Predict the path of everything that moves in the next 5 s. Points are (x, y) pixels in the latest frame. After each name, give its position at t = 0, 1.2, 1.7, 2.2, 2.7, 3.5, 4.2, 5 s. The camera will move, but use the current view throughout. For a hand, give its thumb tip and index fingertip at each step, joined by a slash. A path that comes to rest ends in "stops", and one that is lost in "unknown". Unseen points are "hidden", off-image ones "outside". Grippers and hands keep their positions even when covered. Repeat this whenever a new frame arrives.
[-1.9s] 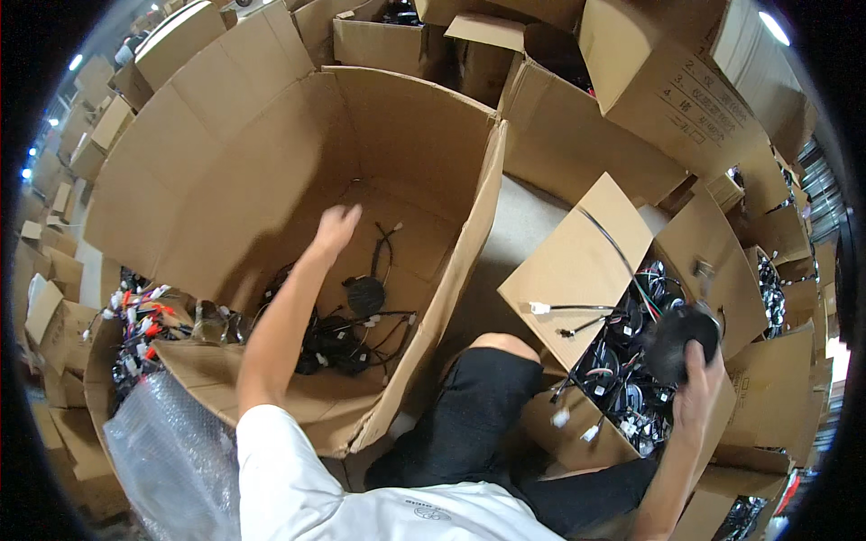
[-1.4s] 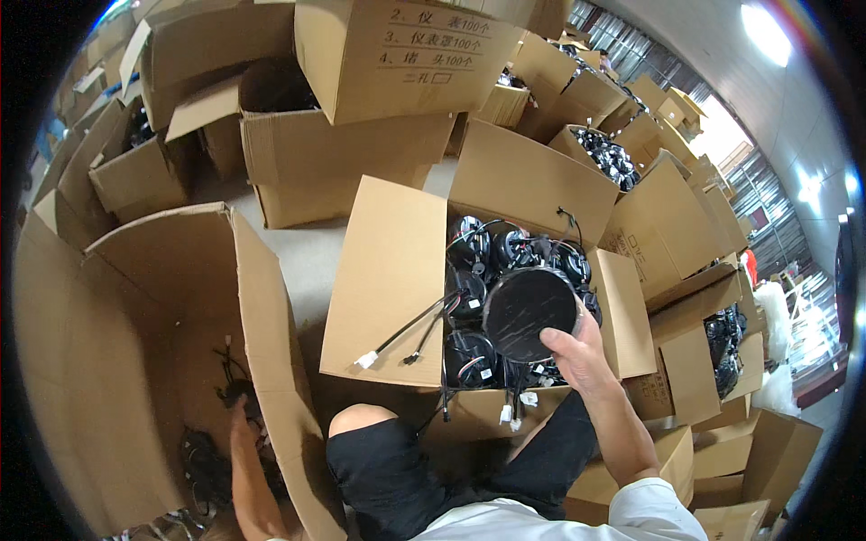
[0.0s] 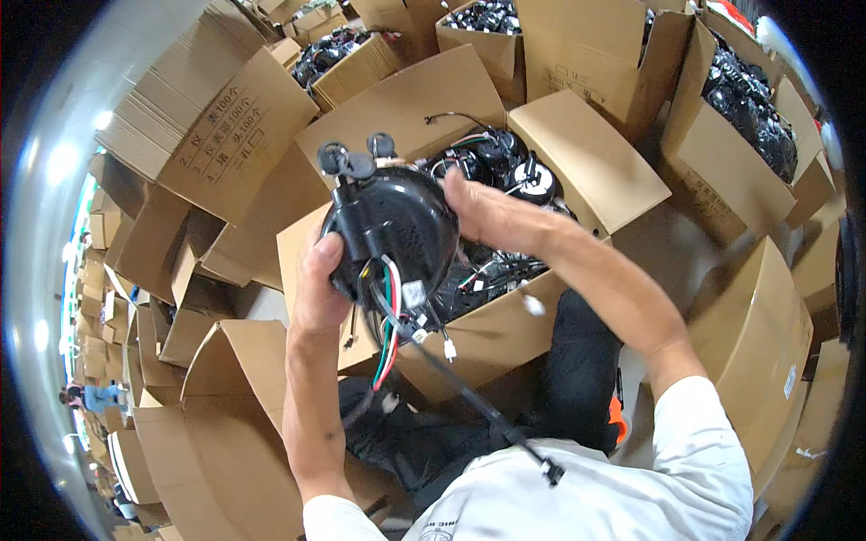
round black gauge with wires: (346, 481) (346, 481) (362, 478) (282, 491) (246, 476) (239, 509) (333, 403) (421, 322)
round black gauge with wires: (365, 503) (365, 503) (365, 503) (308, 498) (269, 503) (246, 523) (289, 483) (443, 322)
left hand: (327, 238)/(366, 199) (350, 497)/(343, 491) (390, 457)/(382, 459) (262, 467)/(270, 471) (213, 455)/(225, 471) (184, 486)/(194, 484) (127, 365)/(144, 361) (386, 320)/(394, 279)
right hand: (436, 192)/(392, 193) (542, 213)/(552, 213) (556, 212)/(572, 224) (550, 218)/(560, 227) (550, 221)/(554, 228) (544, 232)/(553, 232) (234, 426)/(257, 419) (355, 188)/(390, 234)

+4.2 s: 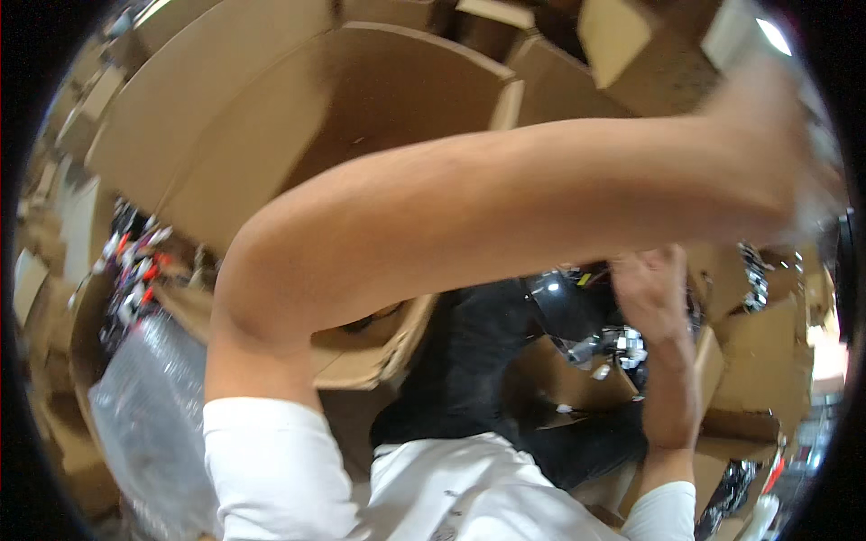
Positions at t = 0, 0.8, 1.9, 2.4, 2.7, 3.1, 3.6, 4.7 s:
round black gauge with wires: (575, 308) (658, 365) hidden hidden hidden hidden hidden hidden
round black gauge with wires: (515, 326) (708, 406) (685, 368) (650, 341) (690, 361) (737, 347) (641, 388) (644, 391)
left hand: (775, 137)/(727, 111) (682, 353)/(681, 333) (649, 343)/(643, 329) (650, 320)/(650, 314) (702, 347)/(690, 337) (735, 372)/(730, 343) (690, 354)/(681, 367) (644, 401)/(662, 382)
right hand: (608, 220)/(593, 241) (763, 334)/(730, 345) (771, 347)/(746, 339) (703, 337)/(702, 314) (722, 355)/(711, 321) (747, 386)/(726, 349) (655, 383)/(655, 384) (651, 436)/(639, 455)

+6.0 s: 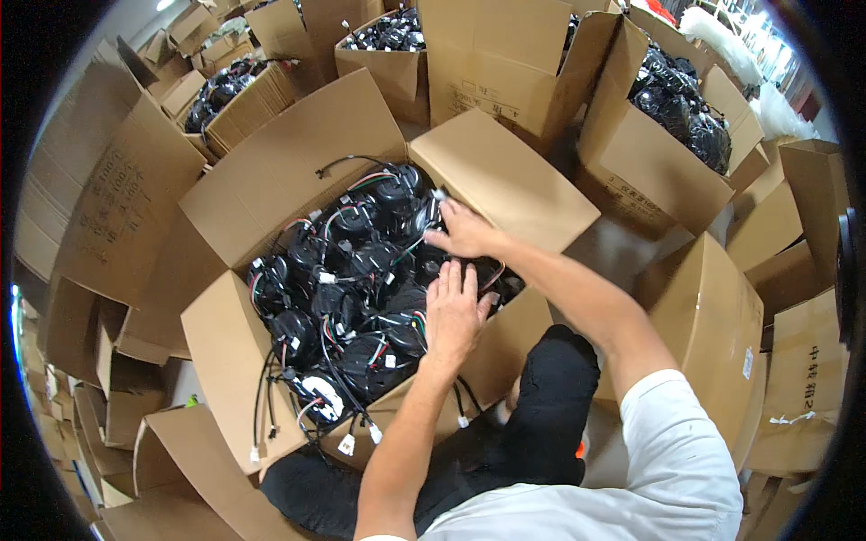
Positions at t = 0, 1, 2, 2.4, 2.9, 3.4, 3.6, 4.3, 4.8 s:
left hand: (492, 295)/(468, 266) (472, 329)/(451, 302) (285, 382)/(300, 389) (286, 326)/(276, 343) (298, 342)/(279, 350) (342, 439)/(319, 441) outside unknown
right hand: (426, 236)/(443, 201) (363, 214)/(362, 188) (323, 414)/(327, 402) (404, 399)/(378, 380) (351, 334)/(351, 325) (364, 364)/(320, 355) (342, 356)/(313, 339) (362, 341)/(335, 335) (368, 336)/(340, 326)

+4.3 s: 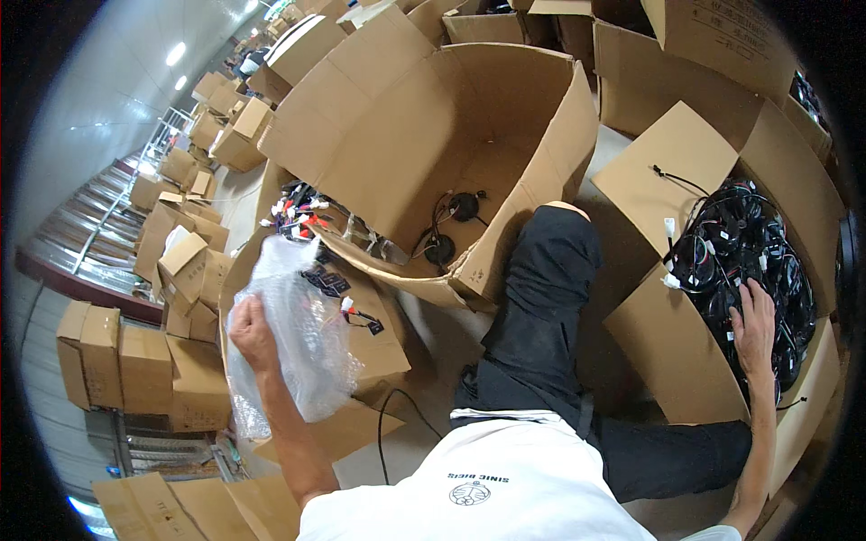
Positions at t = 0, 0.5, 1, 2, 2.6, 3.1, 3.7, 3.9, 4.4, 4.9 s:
clear bubble wrap sheet: (291, 331) (261, 311) (269, 161) (805, 379) (791, 391) (791, 398) (785, 399) (785, 399) (783, 389) (783, 386)
left hand: (252, 298)/(257, 296) (190, 270)/(200, 259) (181, 116)/(196, 102) (802, 280)/(805, 234) (801, 326)/(818, 309) (793, 350)/(799, 337) (782, 364)/(784, 356) (784, 365)/(785, 357) (786, 349)/(788, 341) (789, 356)/(793, 339)

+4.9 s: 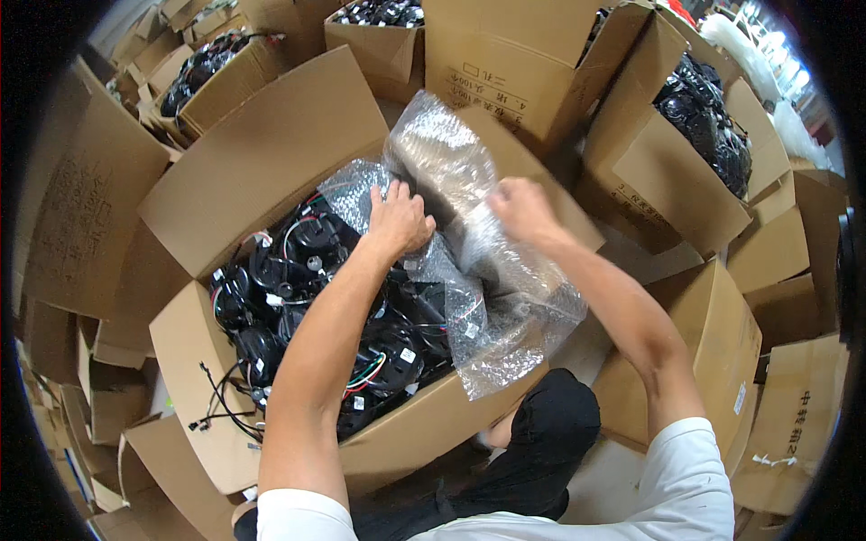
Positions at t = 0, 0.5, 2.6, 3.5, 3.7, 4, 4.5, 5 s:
clear bubble wrap sheet: (460, 250) (506, 267) (484, 269) stops
round black gauge with wires: hidden hidden (277, 496) (256, 509) (316, 420) (409, 131) (406, 171) (403, 175)
left hand: (429, 219)/(411, 204) (476, 232)/(444, 203) (283, 526)/(270, 514) (212, 520)/(221, 482) (189, 419)/(243, 408) (401, 267)/(386, 238) (423, 265)/(406, 234) (235, 424)/(205, 380)
right hand: (488, 196)/(500, 198) (557, 181)/(568, 162) (408, 338)/(405, 327) (304, 540)/(239, 521) (344, 476)/(335, 410) (402, 165)/(453, 145) (395, 180)/(415, 151) (393, 167)/(396, 156)

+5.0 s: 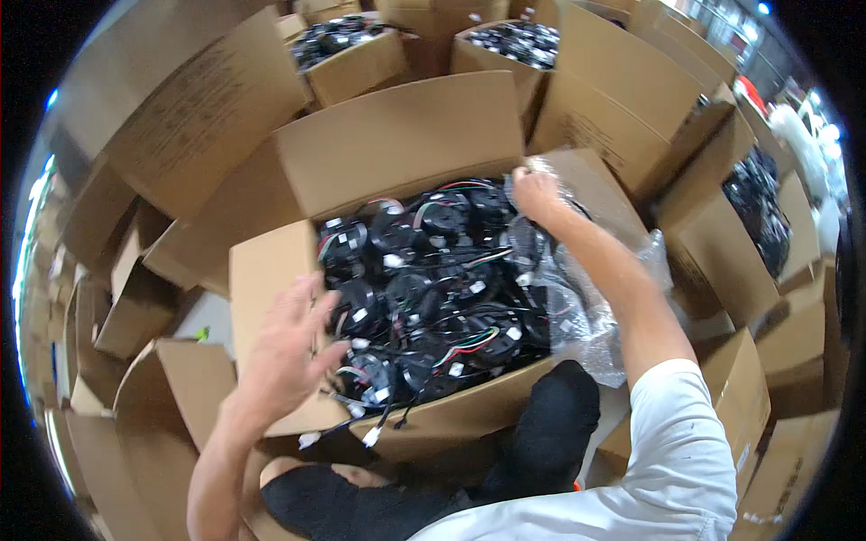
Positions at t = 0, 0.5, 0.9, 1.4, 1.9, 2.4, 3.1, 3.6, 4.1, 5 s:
round black gauge with wires: outside outside (280, 497) (174, 509) hidden (330, 487) (590, 243) (561, 243) (561, 231) (620, 276)
round black gauge with wires: (226, 482) (226, 482) (226, 482) (192, 472) (143, 494) (207, 533) (468, 315) (437, 309) (442, 326) (505, 368)
left hand: (344, 349)/(331, 296) (225, 477)/(223, 477) (287, 492)/(281, 499) (183, 458)/(193, 460) (146, 471)/(157, 473) (209, 525)/(224, 516) (439, 350)/(452, 357) (436, 374)/(447, 377) (461, 386)/(462, 385) (492, 408)/(484, 359)
right hand: (521, 184)/(525, 176) (548, 198)/(549, 171) (680, 261)/(683, 243) (399, 369)/(384, 351) (194, 431)/(198, 483) (346, 369)/(314, 352) (592, 239)/(607, 233) (559, 240)/(575, 210) (551, 233)/(570, 206) (547, 385)/(557, 328)

